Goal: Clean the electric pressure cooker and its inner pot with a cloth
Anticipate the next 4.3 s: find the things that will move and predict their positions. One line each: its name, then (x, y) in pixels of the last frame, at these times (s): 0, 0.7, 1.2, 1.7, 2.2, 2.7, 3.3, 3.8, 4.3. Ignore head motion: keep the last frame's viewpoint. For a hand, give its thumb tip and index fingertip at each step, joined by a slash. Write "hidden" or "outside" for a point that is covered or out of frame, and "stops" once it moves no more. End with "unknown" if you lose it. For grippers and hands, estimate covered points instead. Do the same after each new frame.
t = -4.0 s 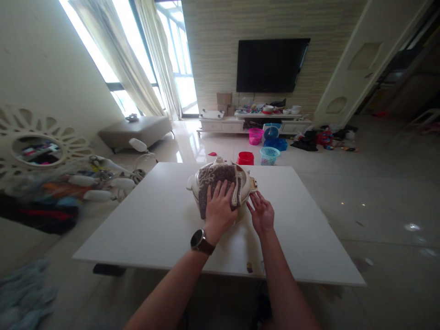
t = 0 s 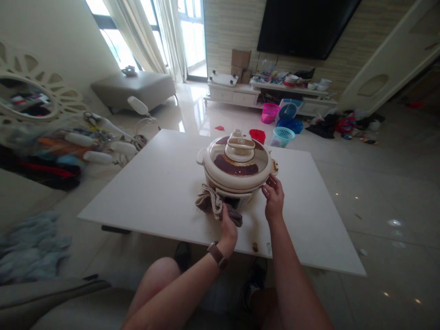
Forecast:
brown patterned cloth: (220, 204) (202, 185) (217, 205) (223, 208) (210, 191) (210, 192) (221, 172) (212, 159) (208, 164)
right hand: (265, 184)/(269, 175) (263, 186)/(269, 174) (263, 185)/(269, 174) (259, 187)/(268, 173) (239, 195)/(267, 169) stops

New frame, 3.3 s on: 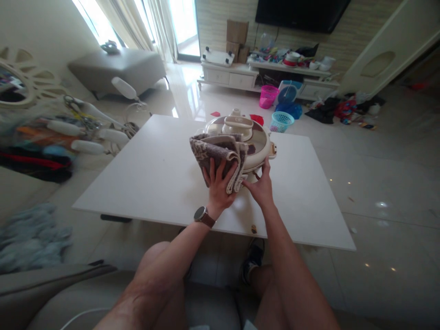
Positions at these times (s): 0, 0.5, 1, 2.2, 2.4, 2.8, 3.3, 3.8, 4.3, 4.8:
brown patterned cloth: (219, 156) (209, 143) (204, 147) (208, 177) (208, 180) (214, 188) (209, 181) (215, 187) (225, 190) (200, 148)
left hand: (242, 184)/(234, 164) (231, 163)/(226, 145) (227, 171)/(220, 152) unknown
right hand: (238, 180)/(266, 154) (238, 180)/(267, 154) (237, 179)/(266, 155) (243, 179)/(266, 154) (243, 179)/(266, 154) (243, 180)/(265, 154) (238, 181)/(266, 155) (240, 182)/(265, 155) (257, 177)/(266, 156) (255, 178)/(265, 156)

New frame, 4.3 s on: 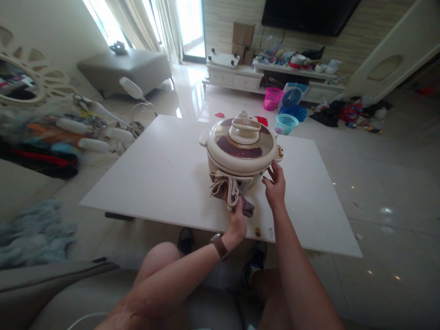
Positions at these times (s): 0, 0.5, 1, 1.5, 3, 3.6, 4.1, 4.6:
brown patterned cloth: (230, 192) (207, 149) (232, 149) (285, 175) (272, 141) (274, 176) (256, 191) (255, 192)
left hand: (237, 194)/(236, 188) (224, 165)/(215, 148) (251, 176)/(252, 150) (242, 184)/(239, 161) (201, 161)/(202, 150) (202, 161)/(201, 152) (204, 160)/(204, 154) (205, 162)/(205, 153)
right hand: (262, 180)/(272, 159) (261, 181)/(272, 159) (268, 174)/(272, 164) (307, 175)/(297, 166) (262, 147)/(267, 134) (258, 180)/(259, 175) (254, 188)/(255, 186) (258, 187)/(258, 182)

